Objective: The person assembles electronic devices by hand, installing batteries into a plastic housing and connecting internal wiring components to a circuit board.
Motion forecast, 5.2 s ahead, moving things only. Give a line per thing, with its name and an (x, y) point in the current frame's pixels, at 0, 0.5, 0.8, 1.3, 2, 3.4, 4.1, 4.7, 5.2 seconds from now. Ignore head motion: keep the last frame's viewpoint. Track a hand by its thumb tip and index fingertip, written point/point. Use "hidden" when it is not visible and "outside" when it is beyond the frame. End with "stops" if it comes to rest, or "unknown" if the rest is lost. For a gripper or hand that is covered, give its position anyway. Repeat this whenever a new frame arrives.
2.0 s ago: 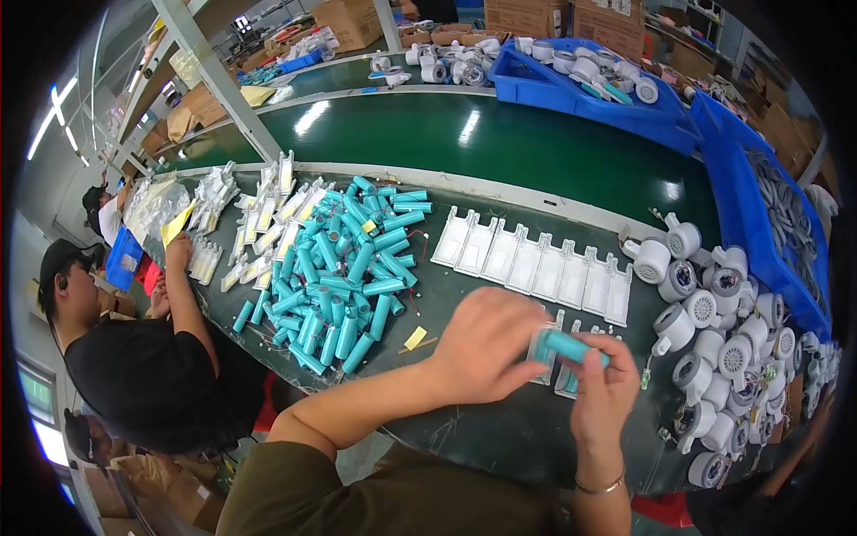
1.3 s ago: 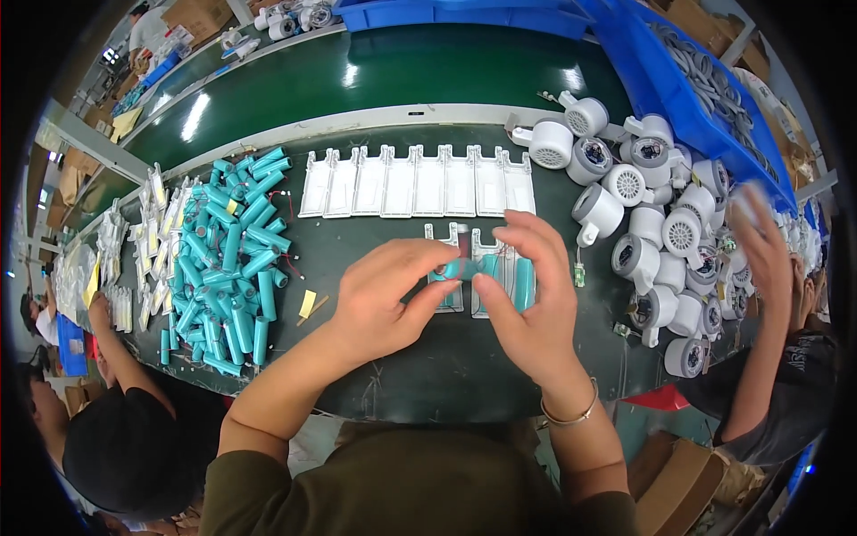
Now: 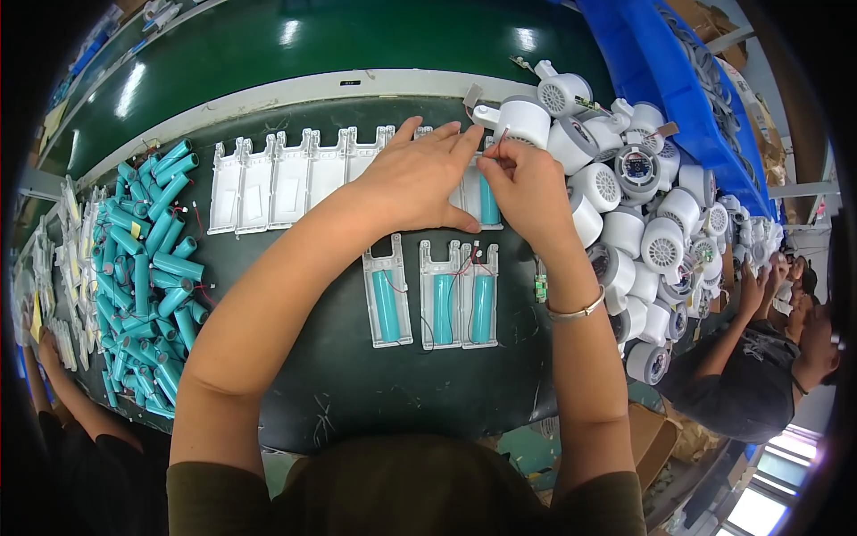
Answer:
teal cylindrical battery: (481, 307) (481, 307) (480, 317) (510, 354) (535, 353) (548, 390) (547, 376) (549, 388) (535, 408)
white plastic battery housing: (481, 299) (481, 299) (479, 307) (509, 342) (534, 354) (545, 384) (547, 363) (549, 384) (535, 406)
white fan head with wired circuit board: (584, 218) (584, 218) (584, 218) (586, 224) (551, 233) (542, 289) (545, 286) (536, 287) (519, 296)
left hand: (471, 224)/(472, 126) (463, 218)/(471, 130) (462, 176)/(460, 136) (534, 260)/(551, 251) (541, 305)/(552, 278) (517, 350)/(537, 335) (506, 340)/(524, 331) (498, 349)/(521, 342) (476, 390)/(498, 377)
right hand: (483, 163)/(491, 158) (492, 168)/(507, 141) (470, 267)/(487, 244) (520, 330)/(518, 321) (565, 314)/(563, 307) (536, 357)/(539, 354) (510, 351)/(516, 344) (512, 358)/(516, 358) (510, 322)/(508, 253)

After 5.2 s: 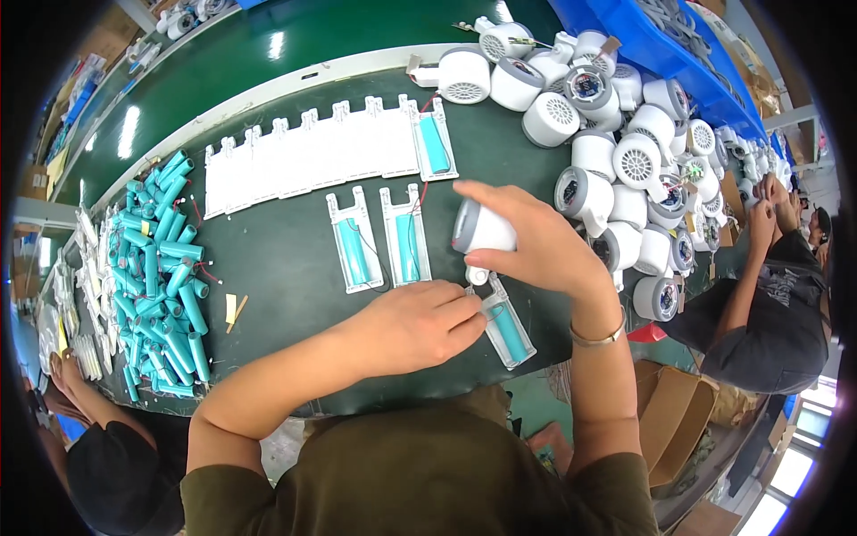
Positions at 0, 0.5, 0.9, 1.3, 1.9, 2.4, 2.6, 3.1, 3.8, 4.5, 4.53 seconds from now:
teal cylindrical battery: (508, 332) (508, 332) (508, 332) (508, 332) (508, 332) (508, 332) (515, 310) (543, 313) outside hidden hidden
white plastic battery housing: (506, 328) (506, 328) (506, 328) (506, 328) (506, 328) (506, 328) (516, 307) (546, 306) outside hidden hidden
white fan head with wired circuit board: (485, 229) (559, 218) (568, 215) (531, 234) (535, 237) (531, 235) (548, 247) (586, 261) outside hidden hidden
left hand: (457, 332)/(477, 316) (500, 308)/(505, 274) (507, 315)/(513, 293) (484, 295)/(493, 299) (494, 315)/(489, 314) (487, 312)/(484, 310) (492, 294)/(485, 294) (563, 271)/(555, 273) outside (217, 199)/(222, 186) (204, 198)/(207, 187)
right hand: (484, 259)/(466, 190) (537, 266)/(579, 181) (555, 258)/(594, 179) (552, 286)/(573, 263) (501, 316)/(501, 308) (523, 265)/(543, 207) (530, 278)/(572, 225) (569, 292)/(596, 237) outside (455, 261)/(451, 234) (454, 259)/(451, 234)

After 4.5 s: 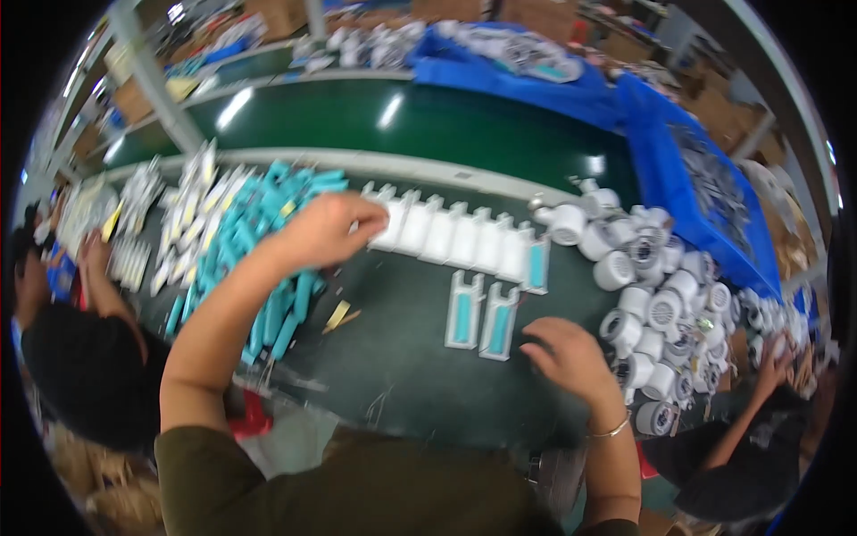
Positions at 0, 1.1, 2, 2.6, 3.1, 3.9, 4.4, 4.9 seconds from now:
teal cylindrical battery: hidden hidden (542, 267) (517, 261) (512, 255) (514, 254) (568, 383) hidden
white plastic battery housing: (513, 255) (513, 255) (513, 255) (512, 268) (505, 265) (513, 258) (564, 371) (549, 389)
left hand: (379, 226)/(382, 219) (302, 221)/(308, 209) (498, 267)/(506, 212) (500, 285)/(519, 217) (500, 284)/(517, 216) (501, 283)/(518, 219) (532, 198)/(527, 185) (554, 177)/(553, 176)
right hand: (528, 350)/(531, 332) (537, 352)/(541, 337) (537, 264)/(550, 247) (514, 250)/(522, 241) (509, 250)/(519, 238) (524, 226)/(525, 224) (578, 361)/(573, 363) (550, 375)/(550, 369)

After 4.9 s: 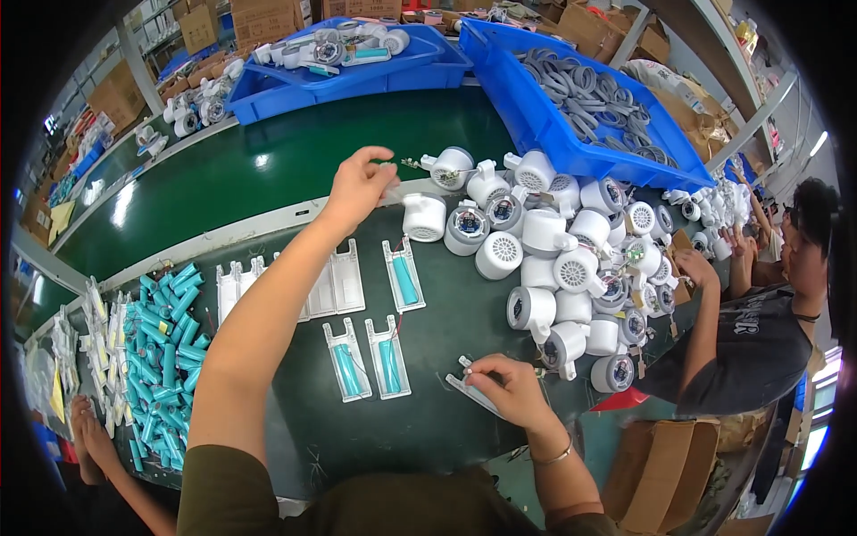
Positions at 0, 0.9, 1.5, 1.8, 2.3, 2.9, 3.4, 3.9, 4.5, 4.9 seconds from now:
teal cylindrical battery: hidden hidden hidden hidden hidden hidden hidden hidden (530, 413) (386, 184)
white plastic battery housing: (475, 393) (491, 388) (491, 407) (493, 413) (485, 410) (487, 422) (504, 409) (492, 421) (523, 410) (381, 179)
white fan head with wired circuit board: (423, 217) (442, 399) hidden hidden hidden (442, 375) hidden hidden (456, 388) (294, 177)
left hand: (394, 167)/(395, 166) (468, 374)/(481, 356) (467, 385)/(491, 364) (468, 393)/(494, 371) (467, 395)/(490, 376) (456, 406)/(485, 388) (472, 397)/(503, 381) (480, 408)/(501, 390) (451, 414)/(472, 351) (299, 185)/(304, 140)
right hand: (471, 379)/(469, 371) (494, 377)/(494, 373) (489, 393)/(491, 387) (492, 397)/(494, 393) (489, 394)/(491, 392) (482, 411)/(485, 405) (501, 396)/(500, 392) (496, 406)/(497, 402) (529, 385)/(526, 377) (396, 155)/(397, 145)

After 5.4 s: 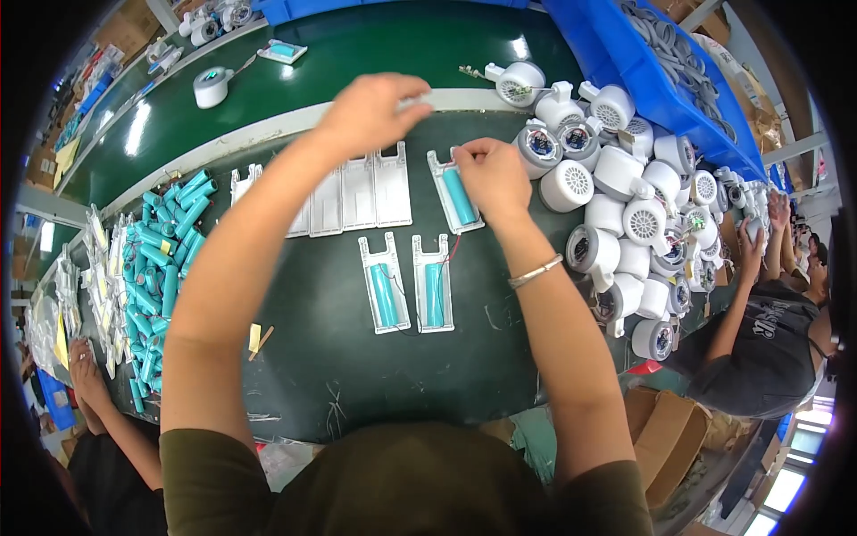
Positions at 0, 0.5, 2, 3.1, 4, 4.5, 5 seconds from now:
teal cylindrical battery: (458, 196) (474, 209) (565, 291) (559, 306) (537, 328) (402, 188) (291, 88)
white plastic battery housing: (455, 193) (475, 204) (563, 294) (558, 307) (533, 335) (529, 340) (540, 335)
white fan head with wired circuit board: (558, 110) (558, 110) (521, 277) (531, 280) (514, 269) (515, 295) (501, 237)
white fan head with wired circuit board: (520, 83) (523, 80) (398, 71) stops
left hand: (422, 104)/(419, 87) (505, 96)/(511, 78) (517, 246)/(527, 232) (523, 290)/(542, 271) (525, 316)/(551, 293) (514, 314)/(543, 289) (483, 257)/(499, 203)
right hand: (458, 151)/(468, 158) (490, 188)/(491, 189) (561, 276)/(558, 270) (539, 297)/(544, 292) (545, 318)/(554, 309) (548, 330)/(553, 324) (556, 304)/(555, 293)

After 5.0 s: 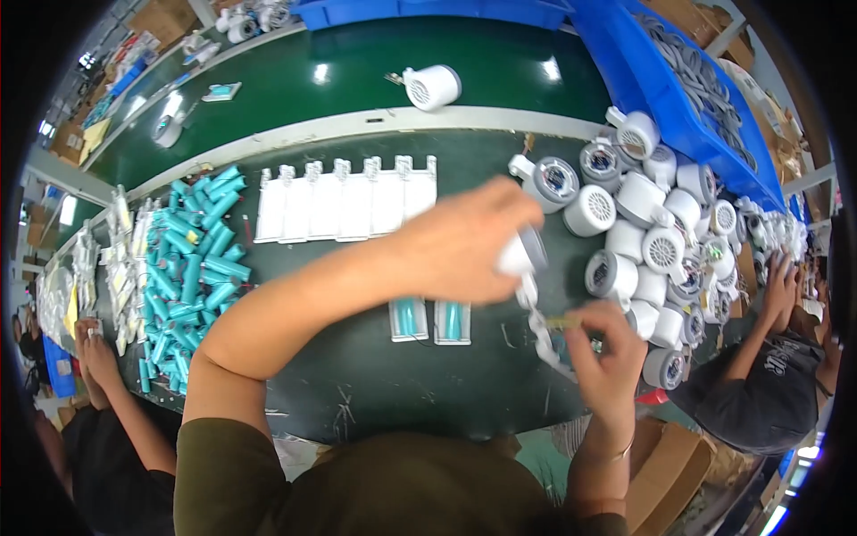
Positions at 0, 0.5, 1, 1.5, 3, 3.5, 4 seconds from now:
teal cylindrical battery: (325, 93) (272, 47) (216, 78) stops
white plastic battery housing: (552, 351) (271, 48) (215, 80) stops
teal cylindrical battery: (453, 320) (453, 320) (453, 320) (453, 320) (507, 356) (506, 361) (497, 377)
white plastic battery housing: (453, 319) (453, 319) (453, 319) (453, 319) (515, 339) (516, 340) (507, 347)
white fan head with wired circuit board: (520, 252) (236, 89) (204, 124) stops
white fan head with wired circuit board: (433, 87) (433, 87) (440, 157) (381, 381) (469, 391) (470, 392) (460, 405)
left hand: (502, 272)/(521, 220) (255, 80)/(238, 71) (405, 79)/(421, 93) (379, 318)/(392, 320) (504, 339)/(507, 326) (501, 339)/(504, 327) (489, 346)/(493, 335)
right hand: (570, 322)/(569, 312) (426, 93)/(442, 63) (438, 182)/(435, 109) (499, 271)/(495, 258) (516, 343)/(513, 340) (517, 345)/(516, 339) (509, 351)/(503, 348)

